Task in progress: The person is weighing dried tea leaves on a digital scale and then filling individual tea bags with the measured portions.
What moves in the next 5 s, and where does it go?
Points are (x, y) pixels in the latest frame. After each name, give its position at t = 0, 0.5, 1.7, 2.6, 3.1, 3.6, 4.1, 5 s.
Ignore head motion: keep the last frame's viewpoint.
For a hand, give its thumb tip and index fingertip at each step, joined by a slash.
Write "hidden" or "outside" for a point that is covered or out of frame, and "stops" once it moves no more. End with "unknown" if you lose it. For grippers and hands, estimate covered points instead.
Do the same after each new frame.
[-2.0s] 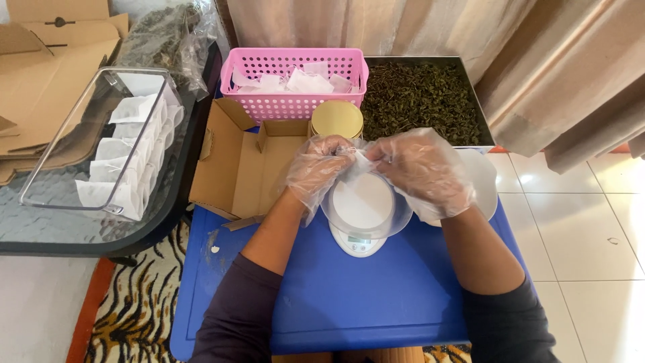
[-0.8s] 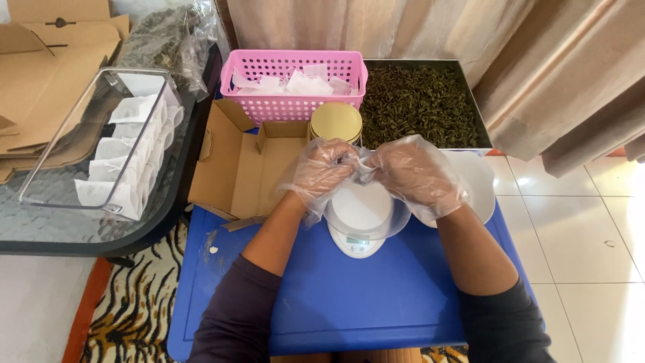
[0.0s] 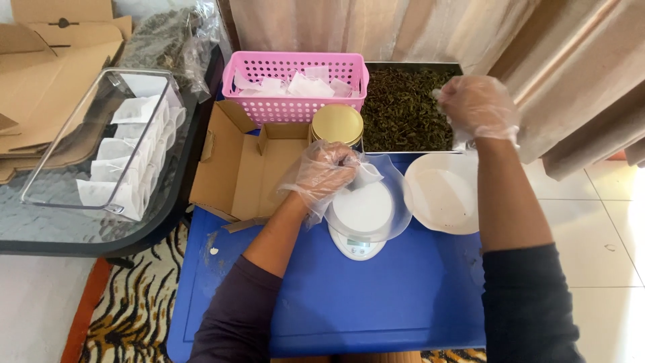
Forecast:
right hand: (436, 102)/(441, 101) (412, 116)/(414, 113) (386, 153)/(384, 151) (427, 127)/(427, 116) (434, 140)/(431, 117) (400, 138)/(393, 140) (393, 160)/(393, 169) (383, 156)/(378, 155)

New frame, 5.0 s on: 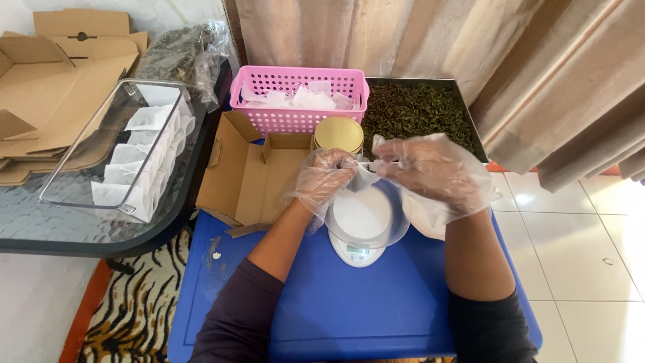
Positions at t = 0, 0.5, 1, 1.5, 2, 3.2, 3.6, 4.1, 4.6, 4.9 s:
white tea bag: (365, 174) (362, 169) (364, 179) (365, 176) (368, 181) (370, 179) (368, 178) (368, 182) (371, 178) (371, 186)
clump of dried tea leaves: hidden hidden hidden hidden hidden hidden hidden (397, 76) (420, 61) (466, 141)
left hand: (355, 170)/(356, 167) (341, 171)/(343, 168) (349, 168)/(352, 165) (350, 168)/(355, 164) (351, 171)/(353, 175) (360, 173)/(361, 172) (359, 172)/(360, 170) (358, 174)/(360, 173) (354, 164)/(333, 173) (358, 171)/(357, 170)
right hand: (383, 163)/(378, 163) (369, 172)/(366, 162) (379, 173)/(381, 175) (380, 169)/(379, 180) (404, 146)/(402, 141) (394, 85)/(399, 86) (375, 93)/(381, 87) (399, 80)/(399, 74) (428, 64)/(427, 60) (472, 136)/(466, 131)

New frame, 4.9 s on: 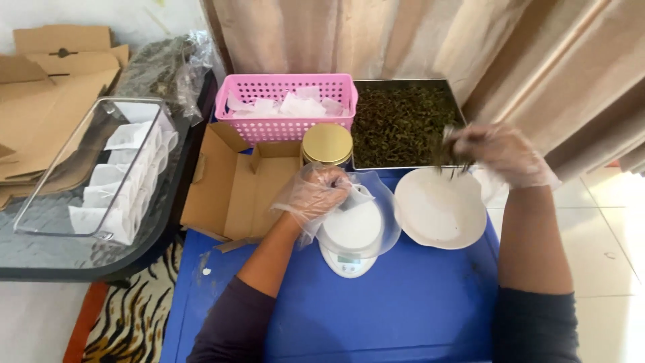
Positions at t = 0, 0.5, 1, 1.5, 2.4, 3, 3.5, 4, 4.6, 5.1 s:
clump of dried tea leaves: (450, 151) (414, 210) stops
right hand: (457, 143)/(451, 138) (426, 188)/(425, 177) (435, 214)/(437, 209) (440, 227)/(436, 221) (439, 188)/(440, 195) (423, 130)/(431, 138) (394, 98)/(398, 94) (358, 111)/(367, 111) (383, 77)/(384, 81) (423, 178)/(417, 177)

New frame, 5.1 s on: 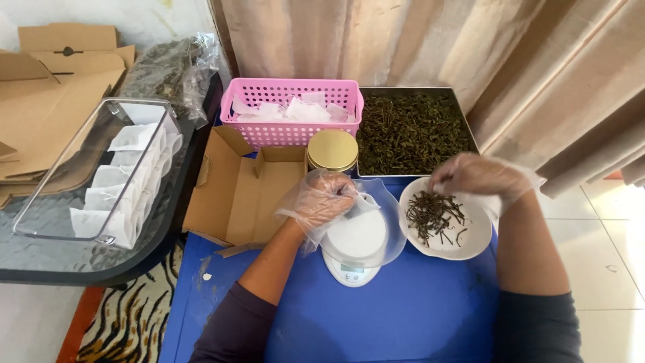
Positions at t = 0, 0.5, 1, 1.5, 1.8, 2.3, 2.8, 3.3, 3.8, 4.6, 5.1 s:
right hand: (433, 187)/(426, 186) (426, 203)/(428, 198) (371, 206)/(363, 199) (368, 208)/(362, 212) (416, 171)/(412, 177) (404, 140)/(397, 138) (414, 133)/(415, 128) (427, 134)/(428, 133) (380, 177)/(379, 176) (369, 199)/(365, 197) (367, 192)/(367, 201)

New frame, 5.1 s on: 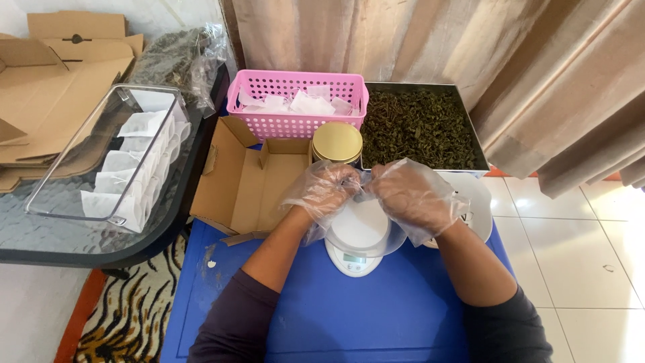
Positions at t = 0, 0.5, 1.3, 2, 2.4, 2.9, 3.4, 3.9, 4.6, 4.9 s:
right hand: (373, 179)/(372, 189) (435, 133)/(431, 136) (422, 131)/(419, 124) (372, 181)/(368, 178) (379, 187)/(376, 183) (374, 178)/(367, 177) (378, 184)/(370, 179) (367, 182)/(355, 180) (371, 183)/(375, 190) (371, 181)/(369, 184)

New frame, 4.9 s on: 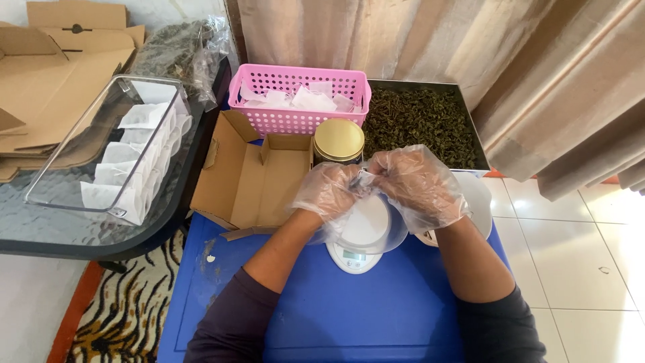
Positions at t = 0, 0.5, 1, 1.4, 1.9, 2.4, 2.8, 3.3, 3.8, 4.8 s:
white tea bag: (363, 184) (357, 211) stops
left hand: (364, 191)/(360, 178) (326, 142)/(326, 138) (293, 147)/(303, 141) (288, 181)/(293, 187) (290, 181)/(296, 186) (291, 176)/(299, 182) (287, 170)/(299, 177) stops
right hand: (374, 176)/(372, 180) (373, 194)/(365, 191) (360, 282)/(374, 291) (374, 281)/(371, 261) (387, 292)/(358, 265) (373, 270)/(385, 267) (383, 188)/(384, 188) (394, 171)/(394, 169) (384, 172)/(390, 171) (388, 183)/(390, 177)

